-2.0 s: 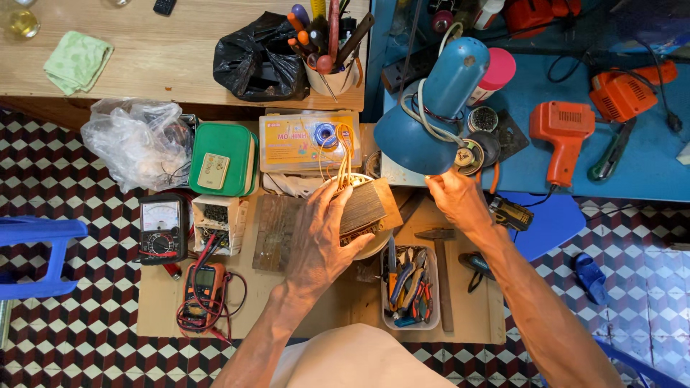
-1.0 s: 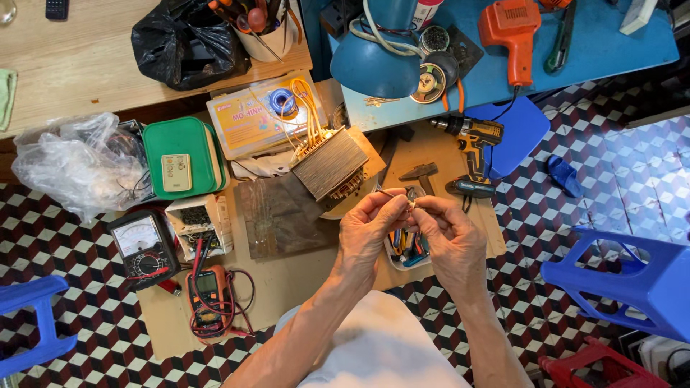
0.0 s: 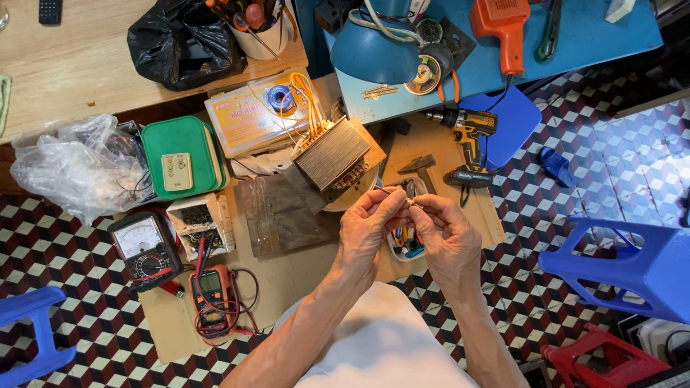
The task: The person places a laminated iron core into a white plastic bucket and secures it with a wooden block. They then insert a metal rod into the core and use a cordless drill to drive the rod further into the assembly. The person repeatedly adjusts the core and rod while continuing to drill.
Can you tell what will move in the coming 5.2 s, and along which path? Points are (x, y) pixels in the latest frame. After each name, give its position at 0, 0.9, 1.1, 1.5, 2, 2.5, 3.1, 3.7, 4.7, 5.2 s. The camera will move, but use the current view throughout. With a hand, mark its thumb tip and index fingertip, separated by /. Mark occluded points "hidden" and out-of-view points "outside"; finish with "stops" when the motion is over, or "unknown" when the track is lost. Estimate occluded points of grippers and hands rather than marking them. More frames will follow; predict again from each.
laminated iron transformer core with wires: (333, 155) (333, 155) (333, 155) (333, 155) (333, 155) (356, 148) stops
thin metal rod (long bolt): (397, 195) (406, 205) (397, 201) (405, 206) (407, 205) (393, 165) (395, 165) (391, 166) stops
left hand: (395, 196)/(399, 193) (404, 204)/(405, 197) (403, 204)/(403, 197) (404, 204)/(407, 199) (392, 193)/(389, 174) (376, 162)/(352, 120) (377, 163)/(351, 114) (377, 163)/(348, 110) (375, 164)/(356, 124) (380, 161)/(356, 118)
right hand: (415, 213)/(417, 201) (432, 216)/(426, 210) (425, 221)/(424, 209) (425, 220)/(424, 209) (426, 209)/(427, 203) (408, 182)/(409, 179) (409, 179)/(407, 176) (408, 177)/(402, 177) (399, 166)/(399, 163) (397, 167)/(391, 167)

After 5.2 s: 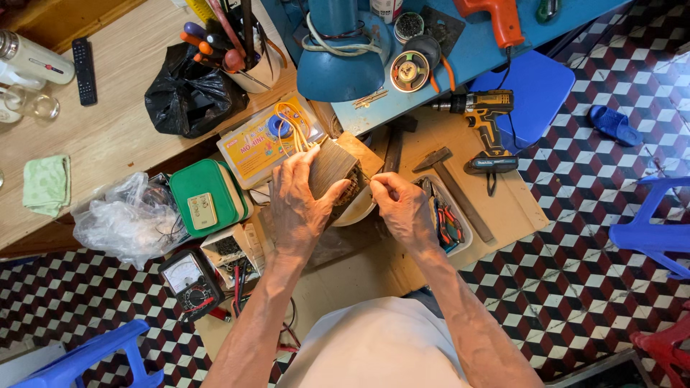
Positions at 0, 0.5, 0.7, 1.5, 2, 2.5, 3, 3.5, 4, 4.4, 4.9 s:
laminated iron transformer core with wires: (330, 170) (327, 168) (328, 171) (333, 175) (345, 164) (348, 153) (340, 170) (336, 175) (336, 183) (337, 180) (341, 182)
thin metal rod (long bolt): (365, 179) (343, 211) (341, 212) (334, 221) (353, 201) (354, 194) (405, 208) (397, 90) hidden hidden hidden
left hand: (348, 184)/(315, 147) (325, 219)/(283, 183) (331, 213)/(289, 176) (330, 217)/(297, 185) (329, 212)/(300, 186) (336, 211)/(321, 195) (340, 210)/(302, 179) (335, 213)/(297, 188) (338, 220)/(297, 194) (335, 218)/(296, 192) (340, 222)/(301, 190)
right hand: (374, 183)/(371, 184) (353, 223)/(350, 219) (349, 221)/(347, 219) (347, 230)/(342, 217) (359, 214)/(360, 200) (358, 208)/(359, 195) (409, 220)/(409, 215) (392, 114)/(393, 111) (375, 101)/(370, 90) (381, 171)/(366, 137) (373, 180)/(350, 141)

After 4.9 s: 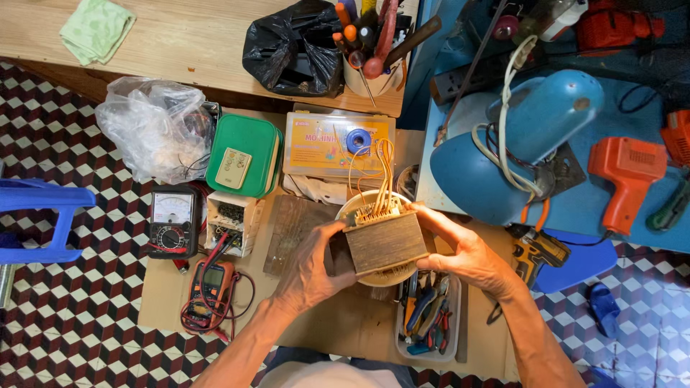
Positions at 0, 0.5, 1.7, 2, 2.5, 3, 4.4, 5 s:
laminated iron transformer core with wires: (386, 244) (387, 253) (379, 257) (378, 252) (375, 246) (370, 243) (380, 238) (364, 244)
left hand: (358, 275)/(344, 224) (352, 281)/(345, 224) (341, 278)/(355, 229) (350, 274)/(363, 232) (362, 272)/(372, 227) (368, 274)/(379, 207) (332, 243)/(321, 206) (357, 238)/(355, 210)
right hand: (418, 267)/(415, 208) (418, 272)/(407, 209) (408, 275)/(401, 223) (405, 270)/(400, 222) (400, 265)/(400, 218) (402, 259)/(414, 216) (391, 247)/(400, 214) (445, 221)/(452, 209)

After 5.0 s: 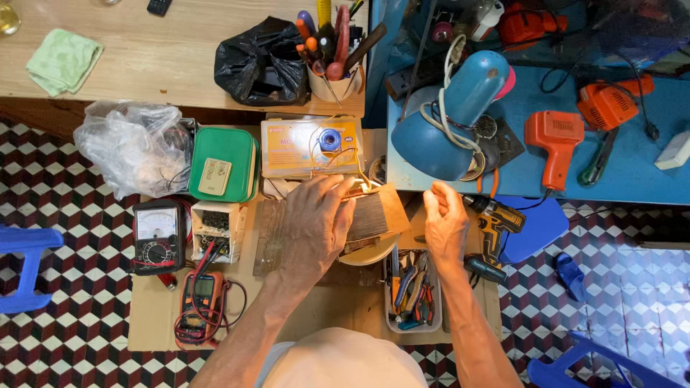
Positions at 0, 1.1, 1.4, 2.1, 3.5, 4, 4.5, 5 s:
laminated iron transformer core with wires: (359, 217) (367, 214) (358, 216) (359, 216) (379, 209) (377, 211) stops
thin metal rod (long bolt): hidden (400, 239) (404, 255) (398, 220) (392, 231) stops
left hand: (352, 208)/(347, 182) (376, 255)/(363, 188) (352, 259)/(323, 230) (345, 250)/(328, 228) (385, 233)/(376, 178) stops
right hand: (428, 191)/(432, 181) (407, 258)/(403, 253) (411, 258)/(409, 254) (397, 238)/(394, 237) (395, 246)/(395, 244) (397, 252)/(395, 245) (390, 240)/(387, 239) (392, 238)/(399, 232)

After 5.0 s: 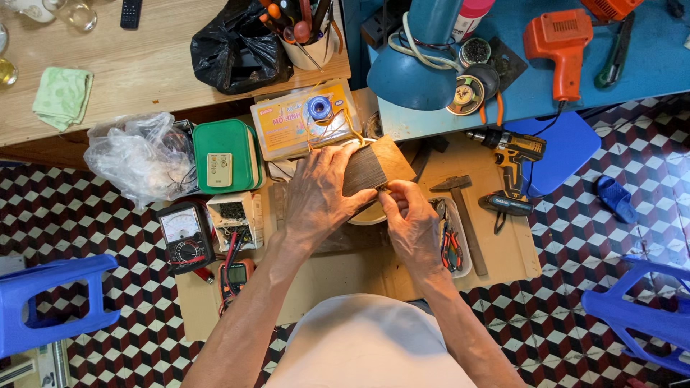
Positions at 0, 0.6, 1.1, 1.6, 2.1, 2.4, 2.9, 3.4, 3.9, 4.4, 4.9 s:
laminated iron transformer core with wires: (358, 172) (354, 173) (351, 177) (344, 167) (340, 163) (335, 155) (328, 147) (336, 157) (346, 172) (346, 174) (353, 166)
left hand: (373, 194)/(355, 140) (371, 196)/(350, 144) (352, 155)/(358, 149) (348, 152)/(348, 151) (348, 154)/(343, 155) (344, 156)/(345, 152) (344, 153)/(343, 147) (340, 149)/(343, 141) (345, 150)/(346, 145) (344, 151)/(349, 144) (372, 197)/(345, 134)
right hand: (384, 194)/(390, 187) (385, 197)/(392, 191) (383, 201)/(389, 195) (384, 198)/(387, 185) (385, 206)/(389, 197) (398, 227)/(401, 222) (415, 240)/(415, 236) (392, 206)/(392, 206) (379, 193)/(385, 191) (393, 188)/(383, 191) (402, 209)/(392, 210)

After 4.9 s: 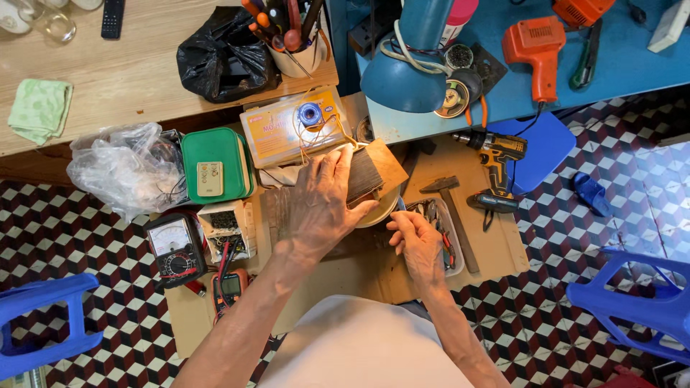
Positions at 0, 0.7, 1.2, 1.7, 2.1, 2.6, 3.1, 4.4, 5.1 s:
laminated iron transformer core with wires: (357, 177) (355, 179) (364, 181) (363, 173) (363, 174) (367, 175) (374, 169) (368, 162) (370, 161)
yellow and black cordless drill: (497, 158) (497, 158) (497, 158) (493, 162) (512, 205) (494, 352) (463, 358) (464, 370) (461, 370)
left hand: (375, 206)/(347, 146) (366, 201)/(348, 147) (369, 206)/(359, 146) (369, 201)/(358, 146) (370, 201)/(356, 145) (376, 197)/(361, 142) (379, 193)/(366, 139) (376, 187)/(364, 135) (376, 188)/(363, 132)
right hand: (402, 216)/(391, 217) (449, 210)/(441, 212) (510, 178)/(511, 186) (479, 184)/(485, 186) (489, 227)/(494, 223) (489, 316)/(486, 284) (456, 319)/(463, 289) (436, 313)/(444, 300) (447, 316)/(456, 294)

